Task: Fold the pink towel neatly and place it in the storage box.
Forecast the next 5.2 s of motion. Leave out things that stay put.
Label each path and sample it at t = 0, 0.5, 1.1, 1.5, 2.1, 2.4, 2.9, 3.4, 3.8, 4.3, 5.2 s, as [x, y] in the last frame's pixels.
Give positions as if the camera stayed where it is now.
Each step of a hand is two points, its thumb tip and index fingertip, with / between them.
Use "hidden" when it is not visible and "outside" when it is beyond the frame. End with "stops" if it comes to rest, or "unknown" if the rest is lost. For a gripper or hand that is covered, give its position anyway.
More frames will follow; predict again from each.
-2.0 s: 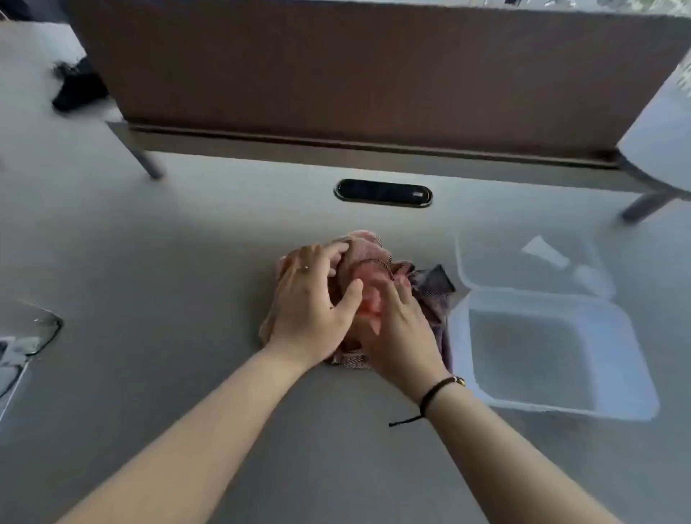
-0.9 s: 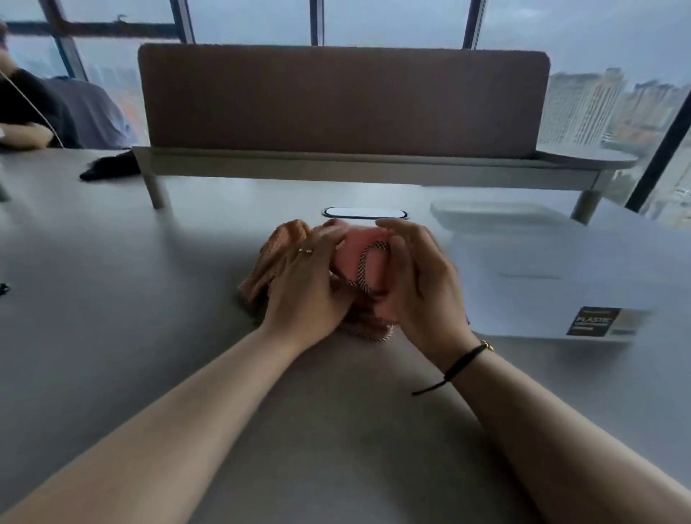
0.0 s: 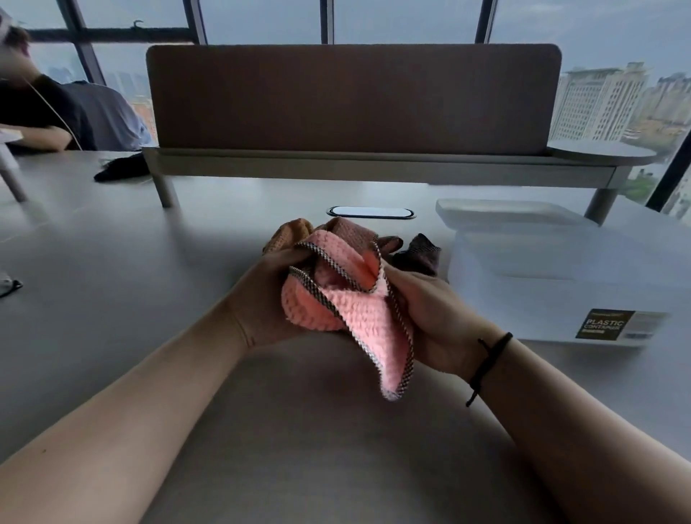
pink towel: [351, 306] [338, 364] [338, 362] [337, 347] [344, 324] [378, 354] [334, 375] [331, 389] [334, 385] [336, 378] [318, 371]
left hand: [330, 256]/[339, 237] [333, 284]/[351, 305] [328, 268]/[338, 273] [321, 262]/[333, 272] [311, 266]/[323, 272] [254, 265]/[287, 253] [292, 296]/[296, 285] [251, 338]/[266, 320] [268, 333]/[279, 324] [274, 315]/[277, 313] [290, 343]/[283, 328]
right hand: [373, 263]/[347, 279] [352, 322]/[342, 290] [338, 349]/[348, 309] [376, 307]/[371, 310] [402, 262]/[380, 270] [410, 264]/[367, 275] [396, 286]/[406, 302] [409, 325]/[386, 328] [375, 328]/[382, 336] [397, 307]/[395, 298] [345, 488]/[350, 418]

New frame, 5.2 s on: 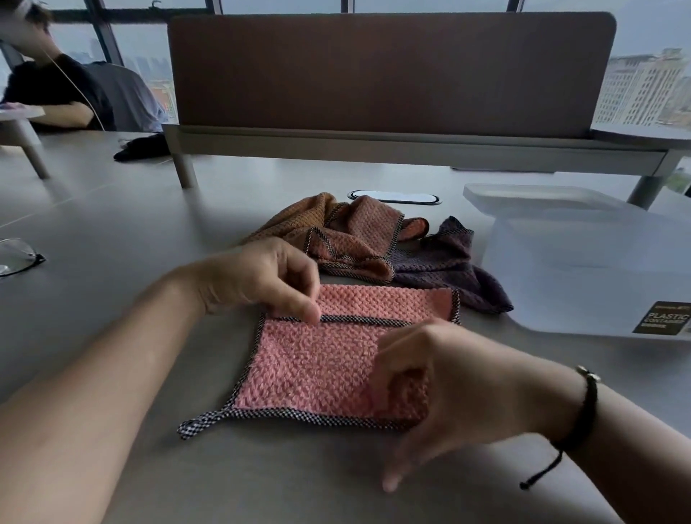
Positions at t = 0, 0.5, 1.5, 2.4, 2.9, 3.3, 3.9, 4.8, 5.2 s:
pink towel: [351, 357] [364, 341] [365, 343] [390, 375] [396, 384] [398, 392] [406, 379] [401, 362] [399, 361]
left hand: [322, 326]/[313, 310] [330, 387]/[362, 353] [296, 317]/[307, 304] [389, 321]/[376, 277] [402, 453]/[383, 324] [380, 417]/[367, 382] [384, 441]/[364, 415] [381, 433]/[381, 384] [383, 427]/[376, 358]
right hand: [384, 483]/[386, 408] [381, 343]/[398, 343] [401, 368]/[418, 356] [395, 421]/[365, 334] [442, 435]/[400, 376] [501, 436]/[460, 463] [466, 396]/[482, 422] [440, 377]/[467, 368] [420, 439]/[420, 378]

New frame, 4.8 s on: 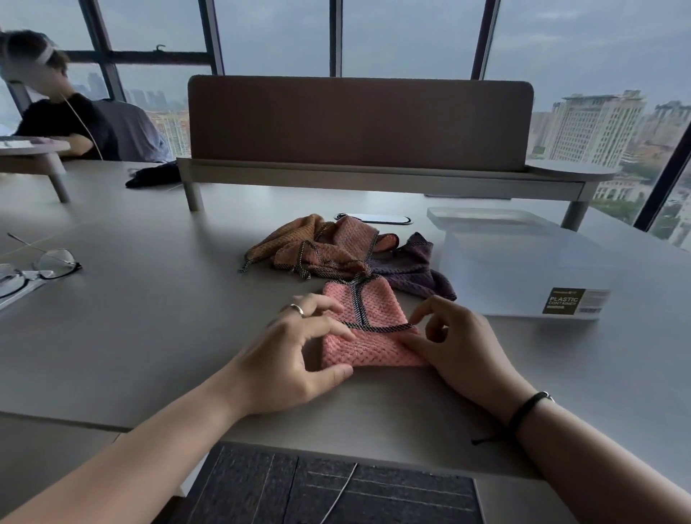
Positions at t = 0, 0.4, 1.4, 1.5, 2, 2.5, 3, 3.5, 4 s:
pink towel: [367, 326] [365, 325] [362, 322] [362, 324] [362, 317] [362, 316] [359, 317] [363, 308] [361, 319]
left hand: [352, 370]/[353, 341] [353, 367]/[351, 327] [343, 330]/[338, 329] [349, 338]/[339, 329] [338, 320]/[334, 322] [349, 325]/[344, 313] [337, 338]/[351, 310] [343, 293]/[334, 300] [339, 307]/[338, 279]
right hand: [395, 338]/[414, 331] [377, 372]/[381, 339] [393, 338]/[405, 345] [383, 357]/[395, 340] [389, 321]/[399, 313] [382, 312]/[384, 305] [381, 322]/[379, 303] [383, 298]/[393, 293] [376, 306]/[392, 317]

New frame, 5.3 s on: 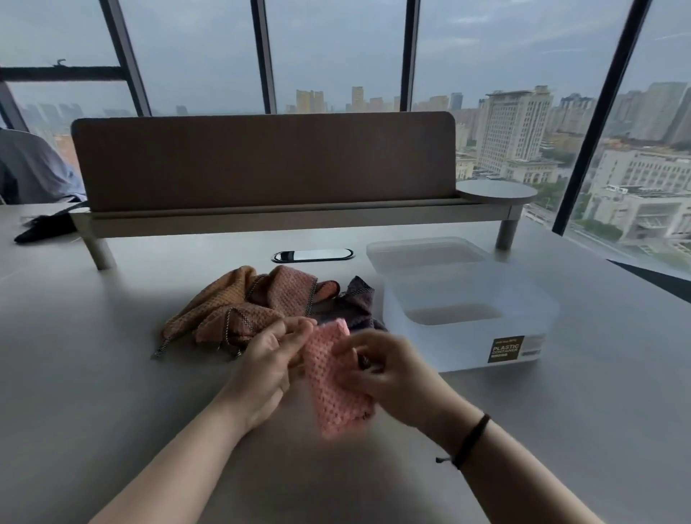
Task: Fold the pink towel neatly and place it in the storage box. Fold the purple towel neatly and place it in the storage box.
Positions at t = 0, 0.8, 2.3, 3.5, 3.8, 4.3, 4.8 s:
pink towel: [338, 378] [416, 336] [418, 382] stops
purple towel: [353, 308] [353, 308] [341, 354] [325, 383] [342, 390] [284, 359] [259, 380]
left hand: [317, 327]/[318, 325] [305, 319]/[321, 326] [310, 339]/[306, 355] [294, 349]/[285, 335] [221, 303]/[228, 294] [200, 275]/[207, 254] [185, 277]/[194, 253]
right hand: [338, 373]/[333, 357] [409, 305]/[415, 312] [317, 376]/[332, 387] [353, 357]/[382, 353] [354, 307]/[333, 346] [364, 374]/[361, 357] [362, 324]/[360, 333]

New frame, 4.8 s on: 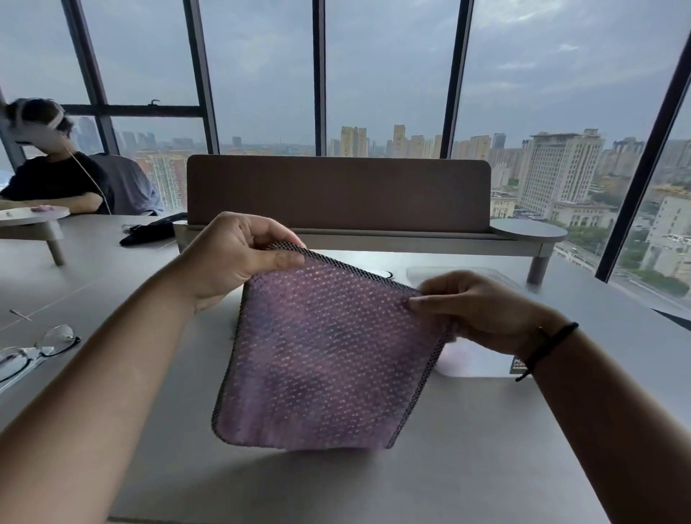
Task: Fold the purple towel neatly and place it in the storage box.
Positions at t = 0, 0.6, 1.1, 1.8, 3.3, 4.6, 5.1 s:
purple towel: [326, 351] [348, 311] [344, 410] [343, 423] [340, 422] [335, 397] [333, 393]
left hand: [305, 264]/[309, 250] [263, 231]/[269, 227] [281, 339]/[282, 339] [283, 378]/[279, 367] [288, 388]/[286, 386] [282, 393]/[279, 394] [270, 401]/[276, 388]
right hand: [411, 307]/[407, 319] [457, 254]/[450, 249] [390, 332]/[386, 330] [387, 377]/[387, 376] [393, 387]/[388, 386] [394, 397]/[397, 394] [383, 384]/[397, 373]

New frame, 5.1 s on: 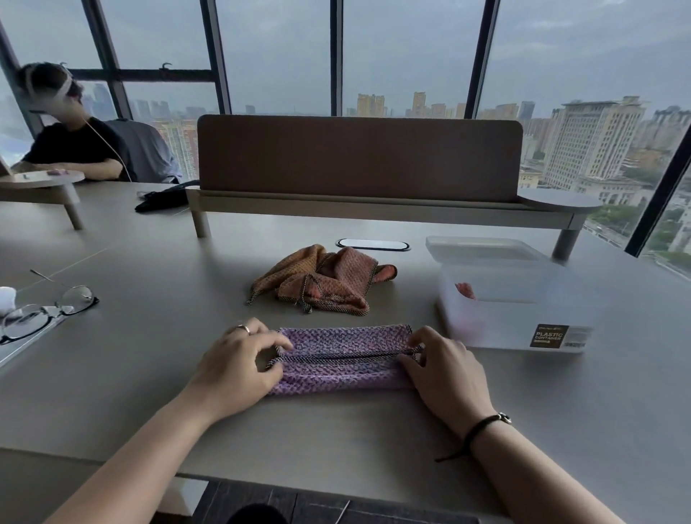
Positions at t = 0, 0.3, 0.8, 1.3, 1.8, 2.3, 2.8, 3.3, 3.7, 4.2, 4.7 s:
purple towel: [345, 360] [352, 367] [393, 382] [397, 380] [398, 379] [401, 381] [401, 363] [399, 364] [401, 363] [397, 355] [397, 349]
left hand: [282, 365]/[288, 352] [323, 386]/[322, 374] [374, 374]/[381, 335] [382, 394]/[383, 343] [377, 410]/[389, 374] [381, 426]/[383, 388] [382, 369]/[361, 379] [374, 388]/[365, 361] [378, 388]/[384, 380] [377, 389]/[381, 377] [375, 371]/[371, 364]
right hand: [398, 353]/[412, 343] [360, 373]/[385, 373] [399, 407]/[399, 331] [398, 411]/[400, 336] [463, 395]/[430, 386] [431, 420]/[443, 415] [430, 377]/[439, 375] [426, 376]/[441, 361] [416, 405]/[423, 384] [414, 387]/[412, 376] [423, 378]/[429, 371]

